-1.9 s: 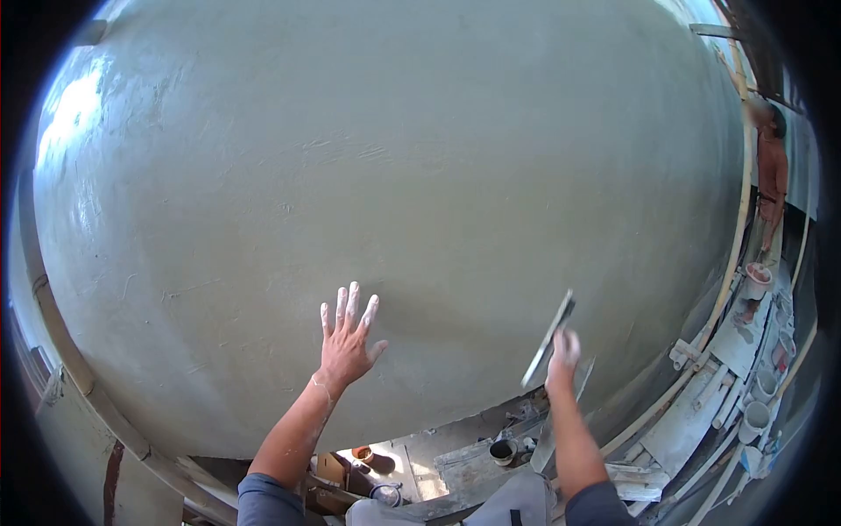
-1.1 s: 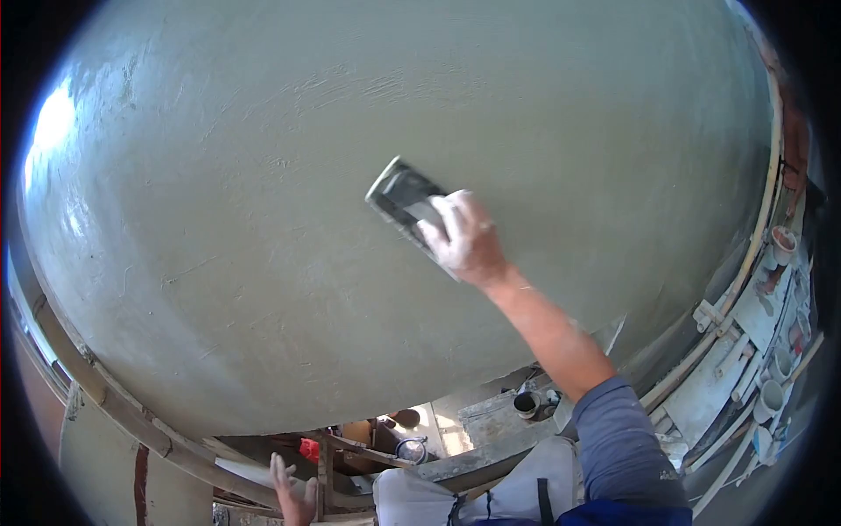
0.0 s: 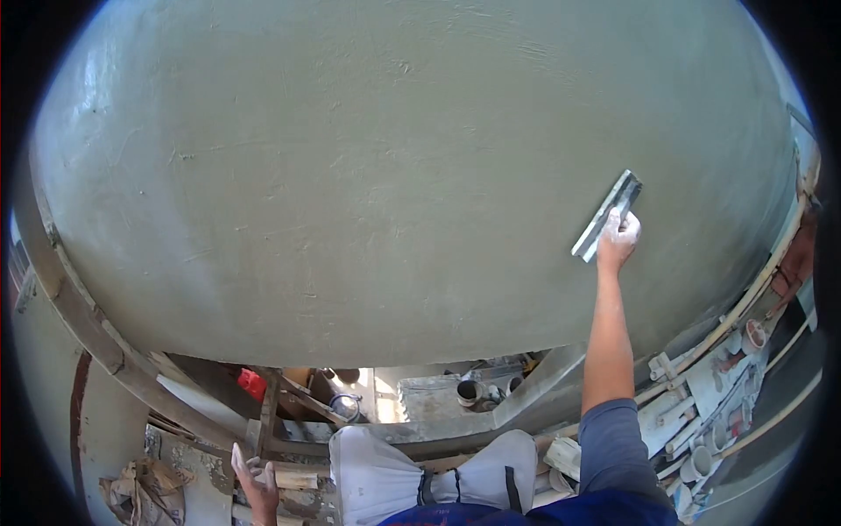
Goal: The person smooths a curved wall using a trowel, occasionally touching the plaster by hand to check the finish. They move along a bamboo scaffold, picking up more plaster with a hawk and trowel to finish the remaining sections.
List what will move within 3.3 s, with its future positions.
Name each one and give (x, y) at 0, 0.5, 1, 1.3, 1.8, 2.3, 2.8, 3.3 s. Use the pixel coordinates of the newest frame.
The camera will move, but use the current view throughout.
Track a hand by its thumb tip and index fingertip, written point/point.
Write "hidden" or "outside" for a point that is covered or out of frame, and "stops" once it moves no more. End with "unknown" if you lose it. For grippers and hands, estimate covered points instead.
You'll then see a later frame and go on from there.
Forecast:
rectangular steel plastering trowel: (607, 216) (526, 235) (352, 278) (473, 356) (597, 390) (590, 378) (488, 380) (470, 418)
left hand: (270, 468)/(236, 444) (272, 453)/(240, 427) (298, 443)/(265, 414) (323, 421)/(284, 395) (316, 336)/(267, 322) (245, 284)/(196, 277) (326, 367)/(324, 343) (440, 427)/(454, 404)
right hand: (611, 206)/(618, 210) (528, 238)/(539, 236) (361, 288)/(371, 273) (480, 350)/(486, 337) (608, 380)/(595, 375) (594, 366)/(585, 361) (491, 379)/(483, 372) (456, 420)/(444, 423)

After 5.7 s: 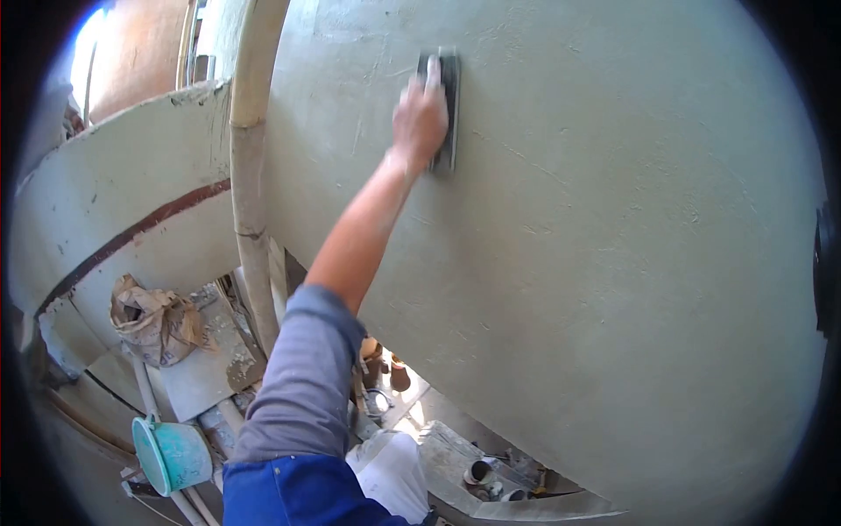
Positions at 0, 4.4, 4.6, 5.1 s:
rectangular steel plastering trowel: hidden (428, 168) (389, 264) (480, 439)

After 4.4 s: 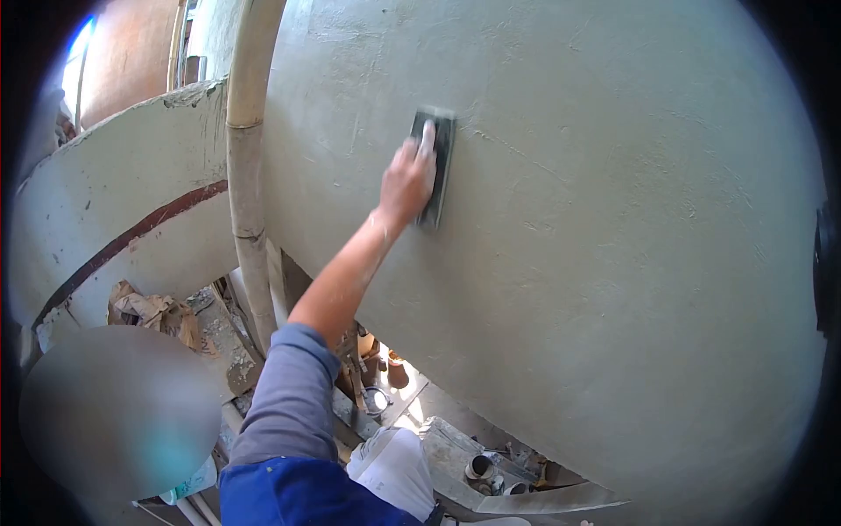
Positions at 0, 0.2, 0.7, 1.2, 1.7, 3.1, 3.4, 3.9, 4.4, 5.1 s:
rectangular steel plastering trowel: (428, 167) (389, 264) (485, 434) (541, 485) (525, 488) (491, 90) (423, 208) (409, 221) (424, 225) (646, 12)
left hand: (425, 179)/(423, 147) (392, 261)/(383, 232) (474, 413)/(479, 396) (532, 466)/(545, 443) (494, 458)/(515, 441) (262, 141)/(223, 120) stops
right hand: (587, 522)/outside (581, 516)/(571, 524) (550, 506)/(544, 507) (565, 517)/(542, 490) (549, 497)/(525, 475) (489, 81)/(510, 72) (428, 209)/(443, 198) (417, 227)/(430, 216) (426, 232)/(428, 229) (638, 1)/(663, 7)

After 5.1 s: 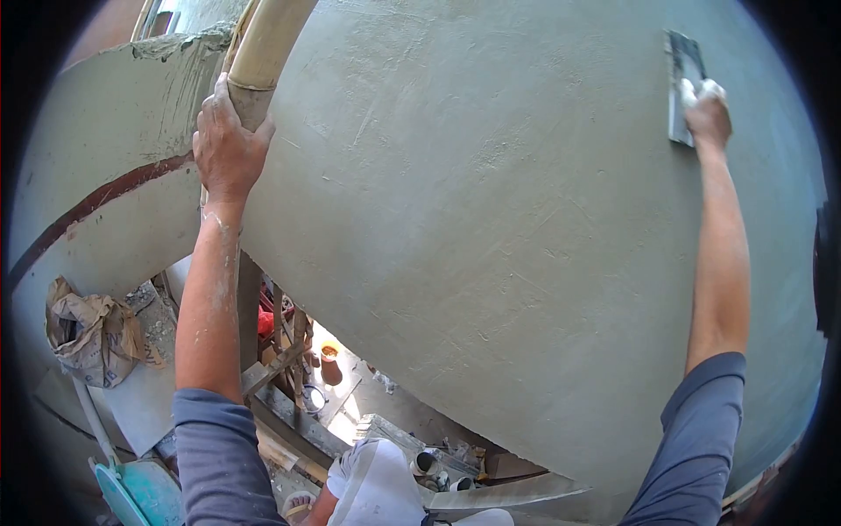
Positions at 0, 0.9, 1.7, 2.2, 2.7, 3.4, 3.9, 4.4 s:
rectangular steel plastering trowel: (686, 89) (520, 257) (536, 283) (681, 245) (675, 268) (712, 302) (613, 340) (693, 335)
right hand: (685, 80)/(701, 90) (524, 268)/(531, 252) (536, 295)/(545, 287) (685, 252)/(694, 253) (680, 277)/(690, 275) (712, 308)/(720, 310) (618, 355)/(628, 350) (689, 343)/(696, 344)

